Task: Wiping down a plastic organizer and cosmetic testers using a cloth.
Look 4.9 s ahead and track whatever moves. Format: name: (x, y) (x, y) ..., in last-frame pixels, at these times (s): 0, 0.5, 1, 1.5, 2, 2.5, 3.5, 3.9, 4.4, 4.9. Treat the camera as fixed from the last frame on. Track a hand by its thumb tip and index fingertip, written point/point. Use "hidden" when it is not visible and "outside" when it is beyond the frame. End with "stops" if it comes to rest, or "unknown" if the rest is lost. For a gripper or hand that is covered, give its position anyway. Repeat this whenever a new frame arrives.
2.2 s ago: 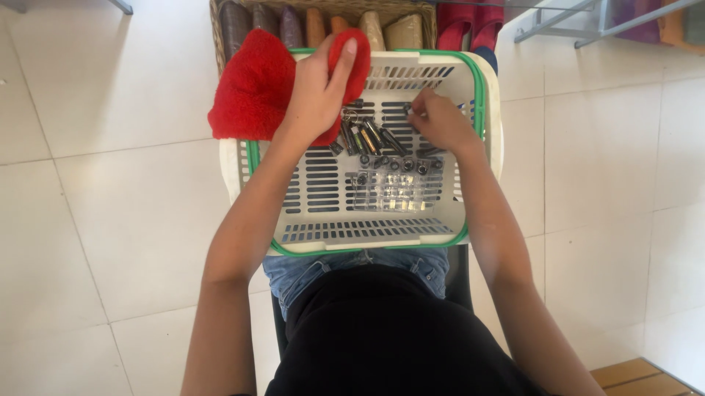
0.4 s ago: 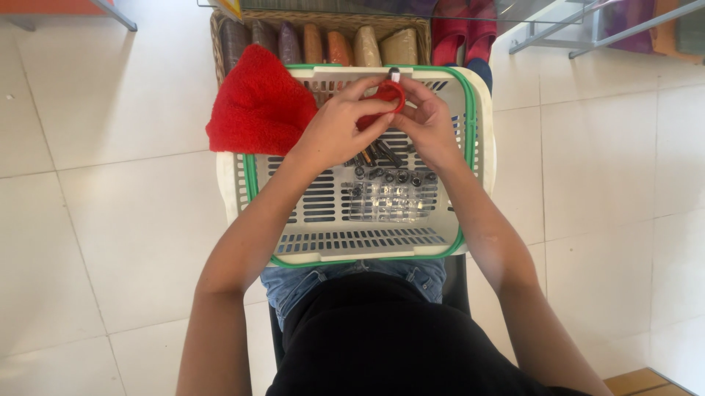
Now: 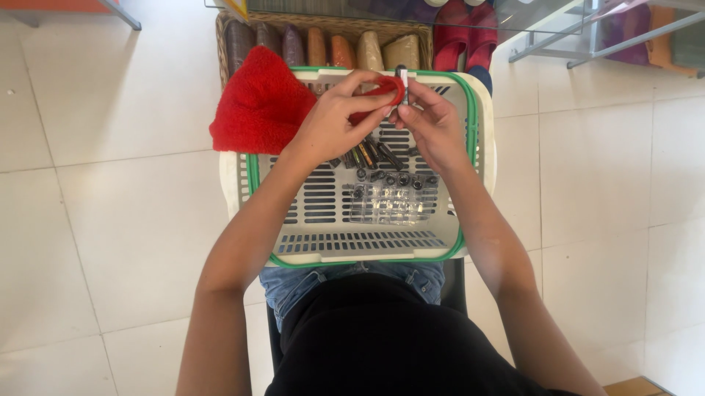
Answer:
dark cosmetic tube with white label: (402, 87) (400, 102) (376, 188) (375, 190) stops
dark purple cosmetic tube with white label: (419, 151) (419, 151) (419, 151) (419, 151) (413, 147) (394, 134) (390, 106) (394, 111) (386, 101) (384, 102)
left hand: (383, 109)/(392, 91) (377, 92)/(385, 82) (351, 68)/(356, 69) (353, 72)/(358, 73) (356, 73)/(358, 73) (355, 77)/(358, 74) (376, 102)/(377, 65) (383, 112)/(383, 90) (348, 66)/(354, 55) (373, 91)/(378, 82)
right hand: (403, 110)/(404, 78) (390, 119)/(399, 97) (381, 208)/(368, 196) (381, 205)/(368, 199) (428, 154)/(414, 141) (407, 136)/(408, 120) (405, 119)/(419, 109) (399, 119)/(414, 107) (404, 115)/(419, 111) (395, 114)/(408, 107)

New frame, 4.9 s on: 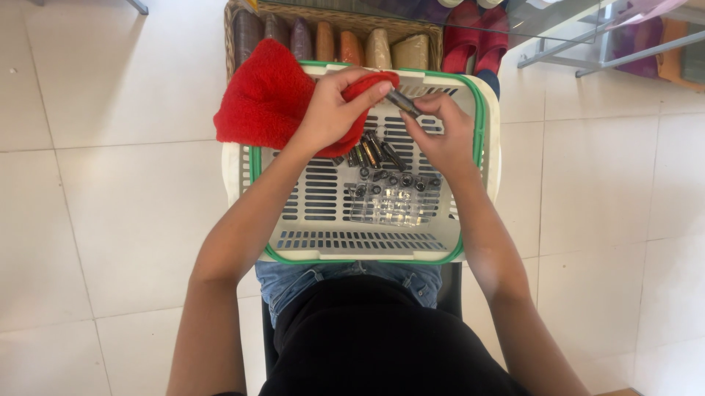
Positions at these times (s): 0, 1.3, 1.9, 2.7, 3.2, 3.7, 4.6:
dark purple cosmetic tube with white label: (402, 102) (410, 85) (403, 84) (402, 123) (389, 187) (396, 195) (389, 188)
left hand: (386, 91)/(391, 82) (387, 88)/(391, 54) (379, 78)/(382, 59) (400, 132)/(406, 116) (373, 69)/(374, 57) (370, 69)/(370, 58) (325, 43)/(343, 36)
right hand: (406, 114)/(420, 108) (425, 98)/(399, 106) (408, 102)/(394, 109) (401, 134)/(392, 130) (393, 203)/(380, 189) (409, 207)/(386, 198) (393, 157)/(403, 152)

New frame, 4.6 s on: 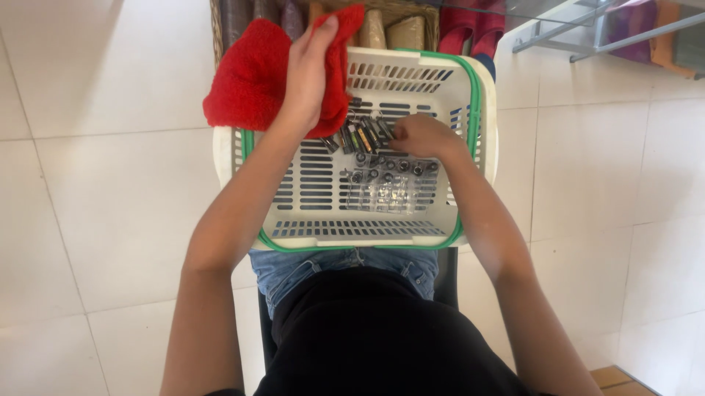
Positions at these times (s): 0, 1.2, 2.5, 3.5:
red cloth: (264, 80) (273, 81) (274, 83) (281, 80)
black cosmetic tube: (391, 133) (405, 80) (397, 82) (429, 84)
left hand: (326, 25)/(345, 18) (345, 42)/(349, 65) (395, 79)/(391, 77) (403, 94)/(413, 81)
right hand: (393, 147)/(403, 142) (426, 76)/(417, 104) (422, 77)/(398, 92) (412, 96)/(404, 81)

